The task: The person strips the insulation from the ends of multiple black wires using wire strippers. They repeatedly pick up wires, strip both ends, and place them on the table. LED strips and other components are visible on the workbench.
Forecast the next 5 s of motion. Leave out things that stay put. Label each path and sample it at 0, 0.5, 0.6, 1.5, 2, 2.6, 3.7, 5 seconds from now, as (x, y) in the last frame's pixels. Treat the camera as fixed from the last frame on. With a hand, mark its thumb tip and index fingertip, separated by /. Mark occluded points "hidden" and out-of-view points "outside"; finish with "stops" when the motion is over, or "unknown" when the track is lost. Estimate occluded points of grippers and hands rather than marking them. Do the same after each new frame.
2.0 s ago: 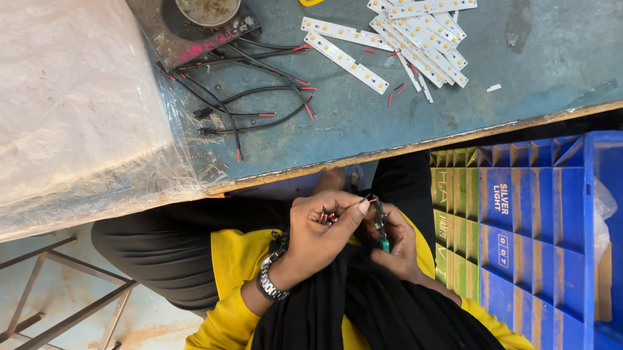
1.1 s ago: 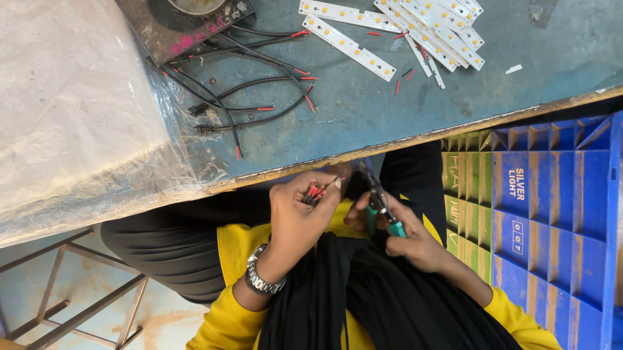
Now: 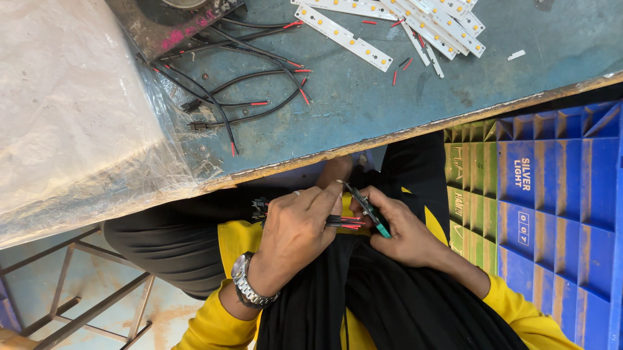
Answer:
green-handled wire strippers: (371, 212) (371, 208) (372, 208) (372, 206) (514, 173) (412, 189) (427, 208) (382, 211)
bunch of black wires with red tips: (316, 219) (319, 217) (319, 216) (321, 213) (305, 225) (309, 193) (334, 199) (324, 198)
left hand: (329, 207)/(338, 183) (333, 210)/(341, 182) (338, 205)/(343, 182) (344, 197)/(345, 181) (325, 193)/(325, 190) (341, 187)/(341, 178) (360, 190)/(359, 192) (358, 189)/(361, 190)
right hand: (374, 236)/(355, 208) (375, 233)/(363, 212) (377, 233)/(366, 213) (380, 234)/(371, 216) (496, 186)/(501, 158) (414, 226)/(394, 183) (419, 248)/(400, 206) (385, 245)/(358, 192)

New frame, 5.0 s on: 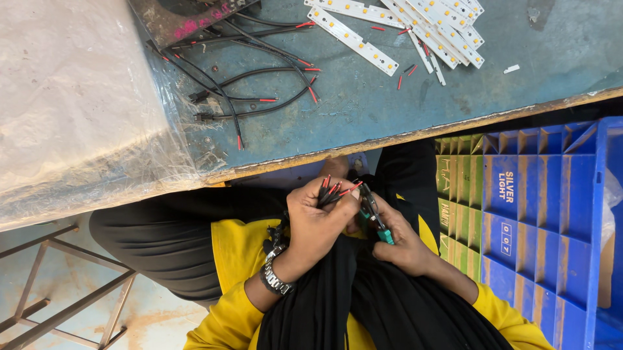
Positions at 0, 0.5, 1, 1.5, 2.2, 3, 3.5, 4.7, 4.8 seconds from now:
green-handled wire strippers: (375, 216) (373, 214) (371, 213) (373, 214) (379, 223) (370, 224) (370, 221) (493, 158) (449, 168)
bunch of black wires with red tips: (319, 200) (319, 200) (319, 200) (319, 200) (301, 202) (318, 223) (318, 222) (340, 190) (337, 187)
left hand: (353, 193)/(356, 194) (351, 192)/(354, 191) (349, 193)/(349, 192) (352, 194)/(352, 191) (332, 194)/(332, 193) (344, 205)/(341, 198) (342, 203)/(341, 198) (368, 187)/(363, 179) (365, 181)/(362, 172)
right hand: (377, 250)/(351, 197) (370, 243)/(360, 212) (369, 239)/(365, 217) (370, 242)/(367, 222) (391, 255)/(360, 219) (377, 252)/(349, 216) (373, 243)/(360, 216) (488, 195)/(487, 146) (450, 199)/(437, 147)

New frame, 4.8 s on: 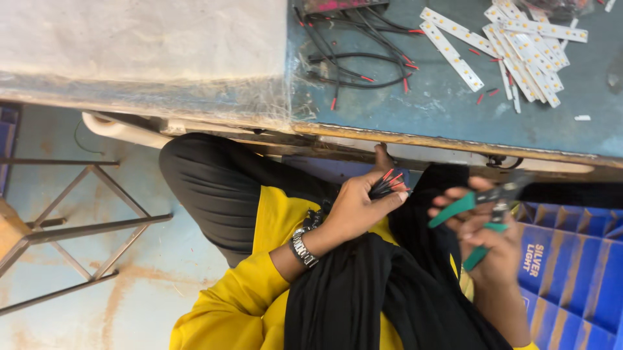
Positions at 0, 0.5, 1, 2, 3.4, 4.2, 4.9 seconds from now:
green-handled wire strippers: (482, 212) (457, 207) (446, 208) (441, 226) (409, 219) (392, 218) (384, 222)
bunch of black wires with red tips: (370, 194) (359, 193) (356, 193) (367, 190) (364, 189) (350, 195) (337, 195)
left hand: (399, 196)/(398, 188) (373, 180)/(379, 183) (377, 184)/(379, 187) (395, 181)/(393, 180) (396, 182)/(397, 180) (380, 191)/(378, 184) (367, 193)/(368, 191)
right hand: (476, 241)/(475, 189) (448, 234)/(437, 190) (438, 238)/(422, 194) (426, 254)/(416, 211) (406, 253)/(391, 214) (389, 247)/(376, 208) (380, 243)/(375, 211)

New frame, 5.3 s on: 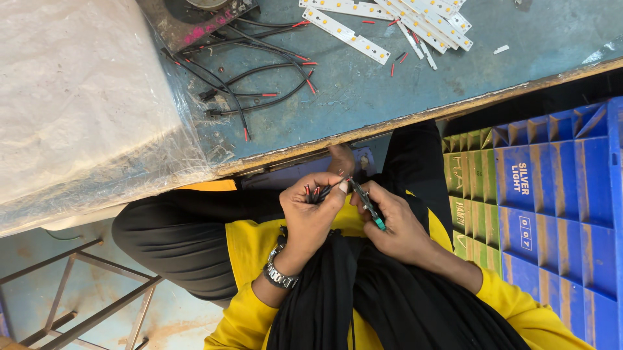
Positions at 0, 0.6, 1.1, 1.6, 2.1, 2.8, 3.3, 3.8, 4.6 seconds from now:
green-handled wire strippers: (368, 205) (379, 208) (416, 203) (386, 212) (385, 212) (384, 210) (390, 211) (479, 162) (425, 169)
bunch of black wires with red tips: (313, 198) (317, 204) (312, 201) (318, 211) (328, 222) (330, 220) (332, 224) (309, 202) (233, 123)
left hand: (339, 186)/(339, 183) (349, 192)/(348, 188) (341, 191)/(341, 191) (345, 188)/(341, 183) (351, 198)/(348, 188) (352, 194)/(349, 185) (356, 200)/(352, 195) (336, 192)/(337, 190) (249, 122)/(254, 120)
right hand: (371, 223)/(361, 205) (381, 231)/(372, 205) (430, 241)/(401, 204) (402, 243)/(366, 215) (392, 235)/(367, 209) (390, 231)/(377, 213) (399, 235)/(387, 216) (478, 195)/(465, 144) (433, 175)/(408, 155)

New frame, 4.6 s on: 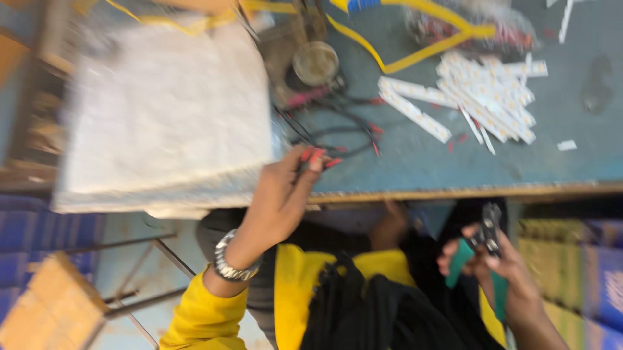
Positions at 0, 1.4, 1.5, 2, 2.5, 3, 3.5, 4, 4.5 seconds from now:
green-handled wire strippers: (484, 251) (440, 265) (441, 266) (477, 279) (469, 286) (492, 284) (497, 275) (490, 277) (451, 267)
bunch of black wires with red tips: (304, 163) (339, 227) (354, 231) (374, 252) (378, 250) (390, 248) (396, 241) (389, 238) (364, 243)
left hand: (317, 165)/(321, 165) (336, 212)/(348, 226) (359, 225)/(367, 236) (401, 250)/(403, 254) (408, 246)/(409, 249) (425, 242)/(425, 242) (427, 232)/(425, 232) (416, 229)/(419, 223) (389, 235)/(388, 237)
right hand: (492, 260)/(467, 231) (441, 277)/(422, 241) (442, 288)/(422, 248) (457, 308)/(454, 257) (451, 307)/(449, 266) (462, 305)/(462, 261) (472, 297)/(469, 251) (467, 306)/(457, 255) (439, 295)/(425, 248)

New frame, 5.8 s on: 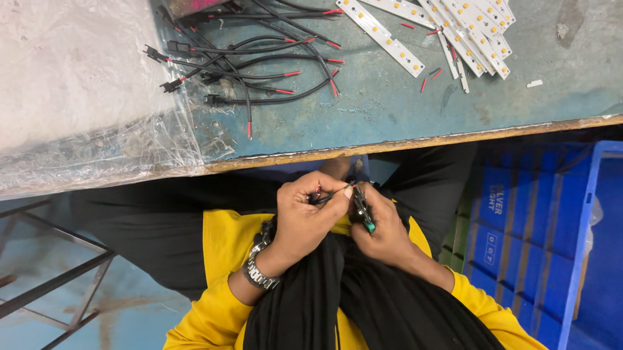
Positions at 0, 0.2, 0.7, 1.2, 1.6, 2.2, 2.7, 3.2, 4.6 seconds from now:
green-handled wire strippers: (362, 208) (361, 208) (362, 209) (372, 219) (411, 204) (361, 214) (361, 212) (360, 212) (363, 220)
left hand: (347, 191)/(344, 191) (347, 192)/(343, 192) (347, 193)/(345, 193) (352, 201)/(353, 201) (339, 193)/(336, 196) (341, 193)/(342, 194) (347, 193)/(346, 194) (347, 194)/(345, 193) (336, 191)/(335, 193)
right hand: (361, 220)/(352, 201) (361, 219)/(353, 200) (361, 220)/(357, 209) (367, 233)/(366, 213) (407, 233)/(396, 199) (364, 242)/(345, 198) (361, 240)/(343, 191) (358, 238)/(340, 197) (371, 250)/(343, 219)

